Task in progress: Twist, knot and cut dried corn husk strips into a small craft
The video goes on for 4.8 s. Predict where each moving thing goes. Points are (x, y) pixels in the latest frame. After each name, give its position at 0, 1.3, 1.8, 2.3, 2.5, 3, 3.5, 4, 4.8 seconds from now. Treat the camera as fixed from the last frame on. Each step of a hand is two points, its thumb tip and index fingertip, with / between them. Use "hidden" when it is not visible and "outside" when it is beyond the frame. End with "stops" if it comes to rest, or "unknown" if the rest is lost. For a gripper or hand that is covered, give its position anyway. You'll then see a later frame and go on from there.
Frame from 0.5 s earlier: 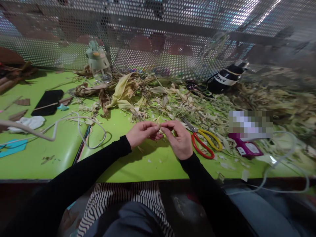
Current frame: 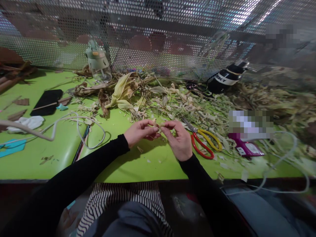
small knotted corn husk strip craft: (159, 128) (158, 125) (154, 123) (157, 126) (158, 128) (157, 131) (155, 127) (157, 133) (160, 132)
left hand: (161, 129)/(156, 128) (159, 128)/(156, 126) (157, 126)/(153, 122) (161, 130)/(157, 126) (161, 133)/(158, 128) (162, 136)/(158, 131) (157, 127)/(154, 128) (159, 138)/(157, 136) (159, 129)/(158, 133)
right hand: (163, 128)/(162, 126) (159, 130)/(162, 125) (161, 132)/(155, 131) (160, 131)/(159, 130) (159, 130)/(162, 130) (159, 129)/(162, 130) (159, 130)/(158, 129) (158, 132)/(153, 131) (163, 127)/(164, 129)

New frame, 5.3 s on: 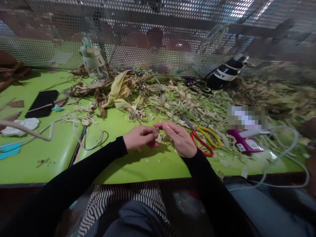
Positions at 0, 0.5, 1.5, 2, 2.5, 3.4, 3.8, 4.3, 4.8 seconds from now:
small knotted corn husk strip craft: (159, 136) (159, 140) (159, 141) (159, 143) (160, 139) (160, 140) (160, 143) (161, 137) (160, 138)
right hand: (163, 125)/(154, 127) (158, 136)/(154, 136) (162, 137)/(159, 140) (161, 139)/(160, 143) (164, 135)/(162, 138) (163, 135)/(159, 138) (163, 140)/(161, 145) (163, 134)/(161, 133) (161, 135)/(159, 135)

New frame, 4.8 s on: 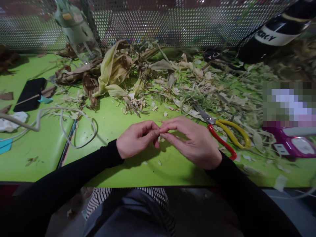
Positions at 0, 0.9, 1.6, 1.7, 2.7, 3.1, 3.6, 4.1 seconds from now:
small knotted corn husk strip craft: (160, 136) (161, 137) (158, 124) (158, 123) (157, 118) (154, 121) (152, 124) (157, 125)
left hand: (162, 131)/(159, 137) (160, 131)/(160, 137) (158, 120)/(158, 125) (156, 121)/(159, 121) (157, 123)/(155, 118) (157, 127)/(156, 124) (154, 130)/(152, 129) (161, 123)/(157, 124)
right hand: (162, 133)/(160, 133) (163, 142)/(158, 128) (160, 121)/(161, 123) (160, 119)/(163, 121) (161, 113)/(162, 116) (158, 116)/(158, 112) (151, 121)/(155, 126) (156, 113)/(152, 117)

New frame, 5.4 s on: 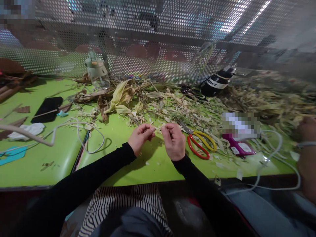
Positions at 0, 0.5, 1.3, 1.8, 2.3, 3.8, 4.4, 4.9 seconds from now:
left hand: (157, 127)/(153, 129) (157, 129)/(151, 134) (152, 126)/(152, 133) (157, 132)/(155, 128) (154, 127)/(152, 127) (153, 134)/(153, 135) (153, 129)/(151, 131) (156, 133)/(150, 139)
right hand: (162, 127)/(162, 129) (157, 125)/(157, 127) (158, 125)/(157, 132) (154, 133)/(155, 138) (156, 132)/(159, 140) (155, 129)/(152, 126) (157, 126)/(156, 129) (156, 127)/(158, 131)

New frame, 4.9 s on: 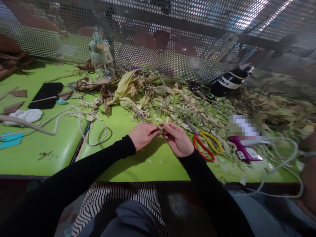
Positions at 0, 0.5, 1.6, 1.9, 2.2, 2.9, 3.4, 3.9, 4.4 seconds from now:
small knotted corn husk strip craft: (161, 128) (163, 127) (163, 126) (156, 119) (163, 124) (162, 123) (161, 127) (160, 130) (158, 130)
left hand: (163, 131)/(156, 137) (164, 134)/(157, 140) (161, 128)/(162, 126) (162, 123)/(157, 125) (167, 129)/(163, 126) (161, 122)/(162, 122) (163, 124)/(160, 127) (163, 134)/(159, 131) (158, 135)/(159, 132)
right hand: (163, 125)/(165, 130) (167, 123)/(166, 129) (157, 133)/(163, 138) (177, 126)/(175, 136) (165, 129)/(165, 130) (166, 128)/(166, 129) (163, 131)/(165, 134) (162, 132)/(164, 142) (162, 128)/(162, 129)

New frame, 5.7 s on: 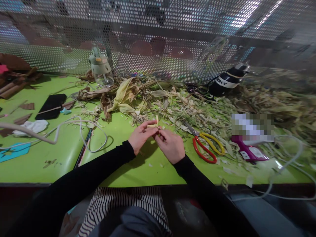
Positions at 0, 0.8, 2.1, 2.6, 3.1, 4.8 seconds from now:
small knotted corn husk strip craft: (157, 126) (154, 127) (154, 130) (156, 130) (141, 116) (139, 143)
left hand: (159, 128)/(157, 121) (155, 127)/(154, 125) (157, 129)/(156, 129) (157, 134)/(157, 127) (145, 117)/(144, 116) (140, 142)/(137, 143)
right hand: (154, 133)/(157, 139) (153, 135)/(157, 143) (155, 135)/(158, 143) (164, 125)/(162, 128) (196, 111)/(197, 113) unknown

